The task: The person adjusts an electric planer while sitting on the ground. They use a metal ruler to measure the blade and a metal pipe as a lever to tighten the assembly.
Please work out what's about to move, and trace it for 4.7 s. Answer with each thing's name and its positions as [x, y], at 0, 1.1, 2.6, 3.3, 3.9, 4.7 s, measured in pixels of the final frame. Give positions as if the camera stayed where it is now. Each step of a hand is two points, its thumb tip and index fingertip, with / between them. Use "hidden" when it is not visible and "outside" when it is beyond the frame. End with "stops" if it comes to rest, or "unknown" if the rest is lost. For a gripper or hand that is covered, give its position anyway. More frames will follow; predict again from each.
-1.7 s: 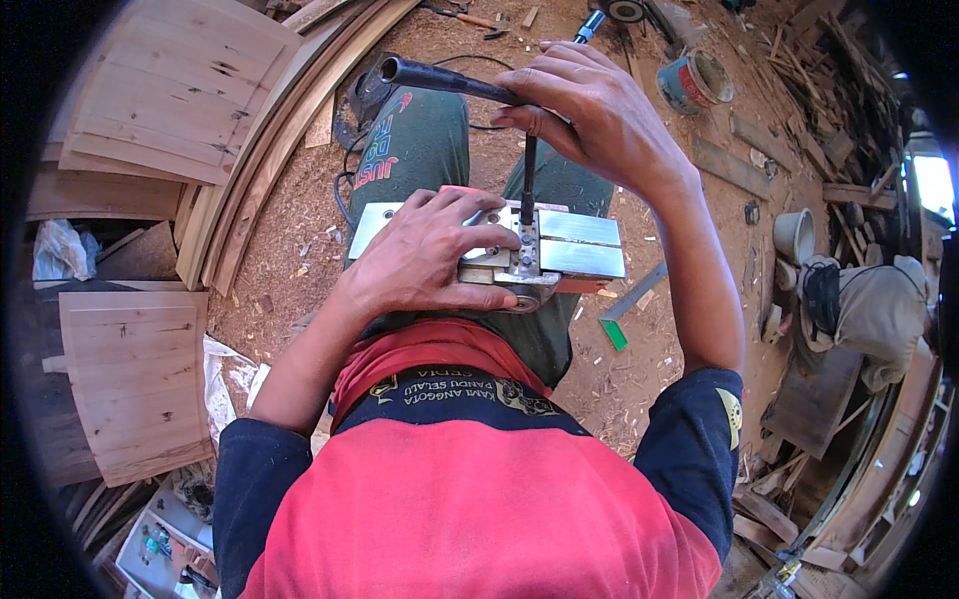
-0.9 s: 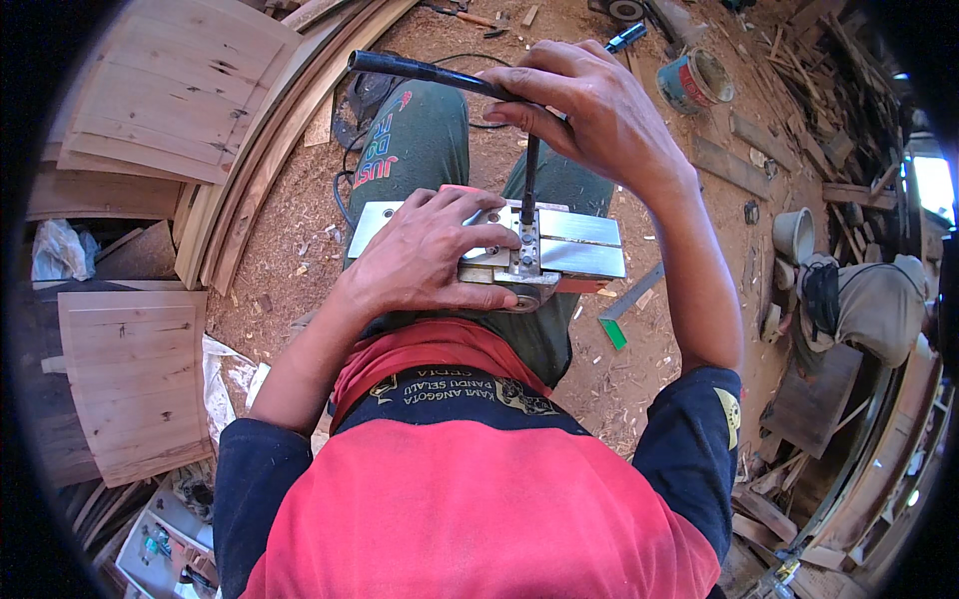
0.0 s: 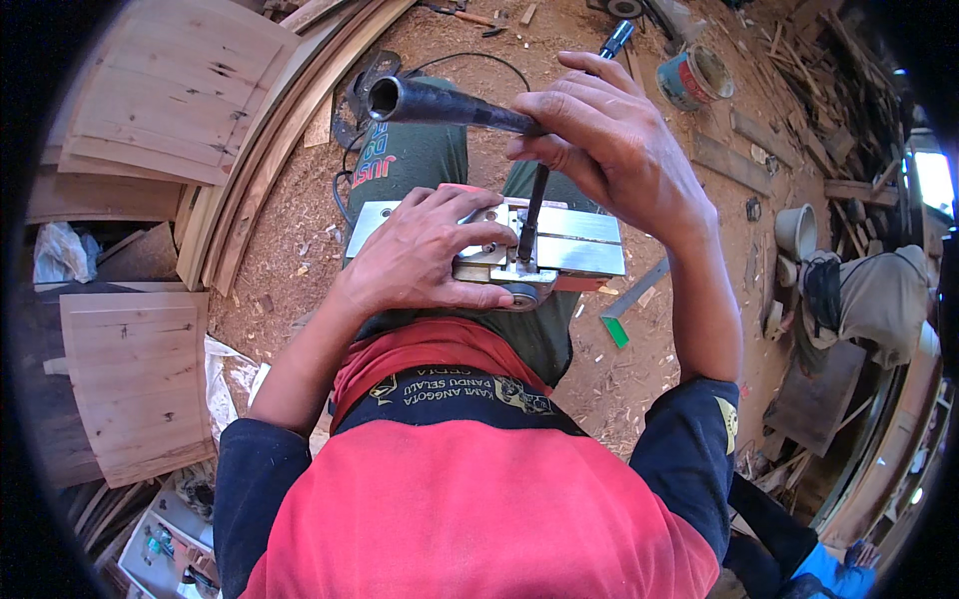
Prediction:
black Y-shaped socket wrench: [551, 129] [532, 140] [537, 114] [542, 114] [546, 115] [550, 115]
left hand: [499, 303]/[504, 239] [492, 302]/[500, 227] [494, 305]/[497, 206] [494, 306]/[497, 207] [493, 307]/[497, 209] [490, 305]/[493, 221]
right hand: [524, 151]/[515, 107] [500, 172]/[499, 135] [501, 114]/[503, 84] [512, 111]/[526, 105] [512, 113]/[533, 118] [514, 113]/[527, 84]

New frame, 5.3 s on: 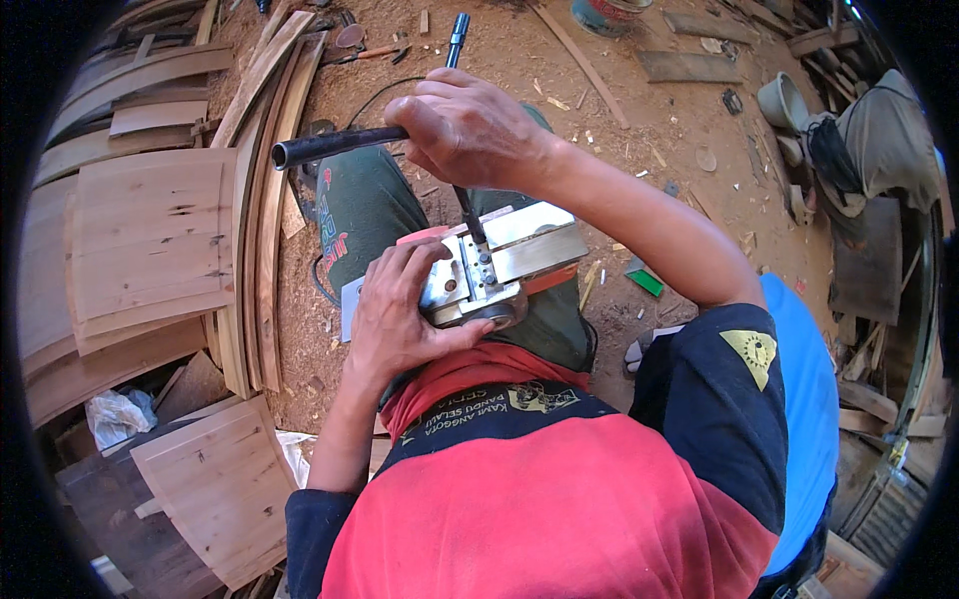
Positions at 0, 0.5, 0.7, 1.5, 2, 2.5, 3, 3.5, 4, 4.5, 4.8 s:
black Y-shaped socket wrench: [444, 132] [438, 126] [424, 145] [459, 119] [434, 136] [432, 164] [435, 157] [452, 136] [445, 177] [434, 191] [446, 183]
left hand: [479, 326]/[445, 251] [481, 323]/[441, 247] [480, 324]/[440, 252] [483, 323]/[441, 251] [480, 324]/[439, 256] [479, 327]/[437, 257] [483, 322]/[441, 256] [483, 323]/[439, 272] [475, 327]/[437, 269] [483, 328]/[441, 262] [485, 326]/[439, 255]
right hand: [408, 150]/[391, 122] [403, 135]/[387, 118] [400, 156]/[379, 138] [434, 116]/[420, 98] [408, 146]/[375, 129] [413, 189]/[391, 178] [406, 169]/[370, 157] [419, 144]/[396, 124] [423, 200]/[379, 189] [415, 227]/[388, 205] [421, 213]/[389, 191]

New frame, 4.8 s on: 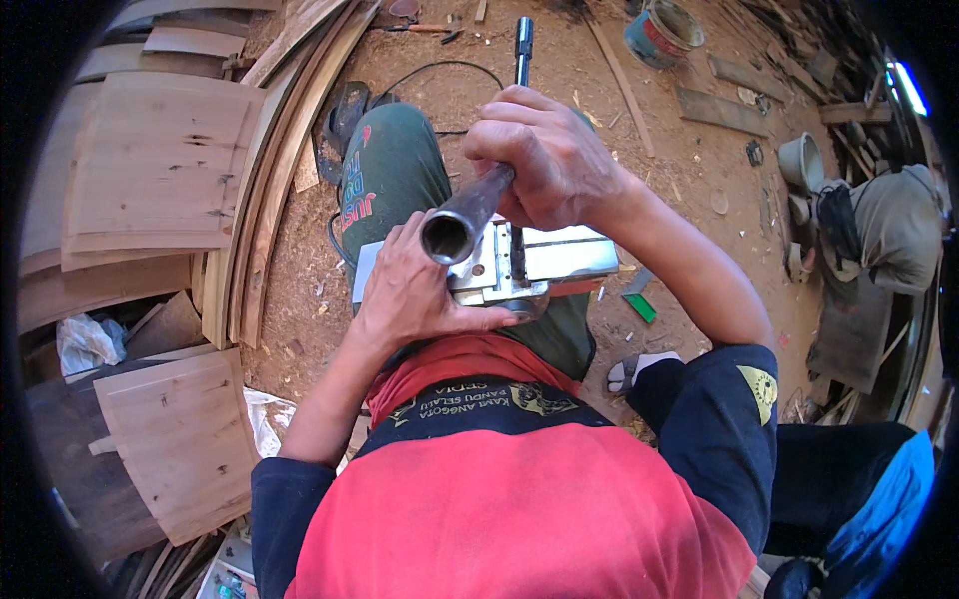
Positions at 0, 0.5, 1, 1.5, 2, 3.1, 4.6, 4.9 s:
black Y-shaped socket wrench: [514, 162] [516, 153] [528, 114] [509, 116] [514, 113] [512, 115] [520, 134] [514, 138]
right hand: [475, 186]/[463, 152] [467, 165]/[463, 129] [480, 118]/[484, 89] [471, 124]/[459, 98] [468, 120]/[461, 94] [447, 124]/[480, 113] [475, 157]/[486, 127] [505, 160]/[481, 137]

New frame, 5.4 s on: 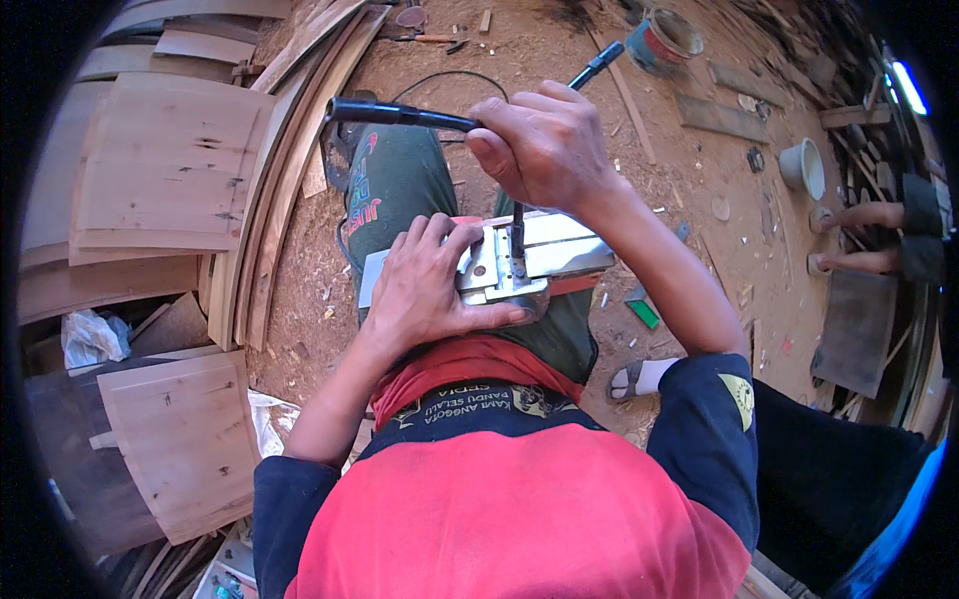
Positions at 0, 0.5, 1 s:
black Y-shaped socket wrench: [517, 132] [518, 121] [528, 114]
right hand: [460, 142]/[482, 128] [444, 125]/[488, 117] [463, 126]/[496, 111]

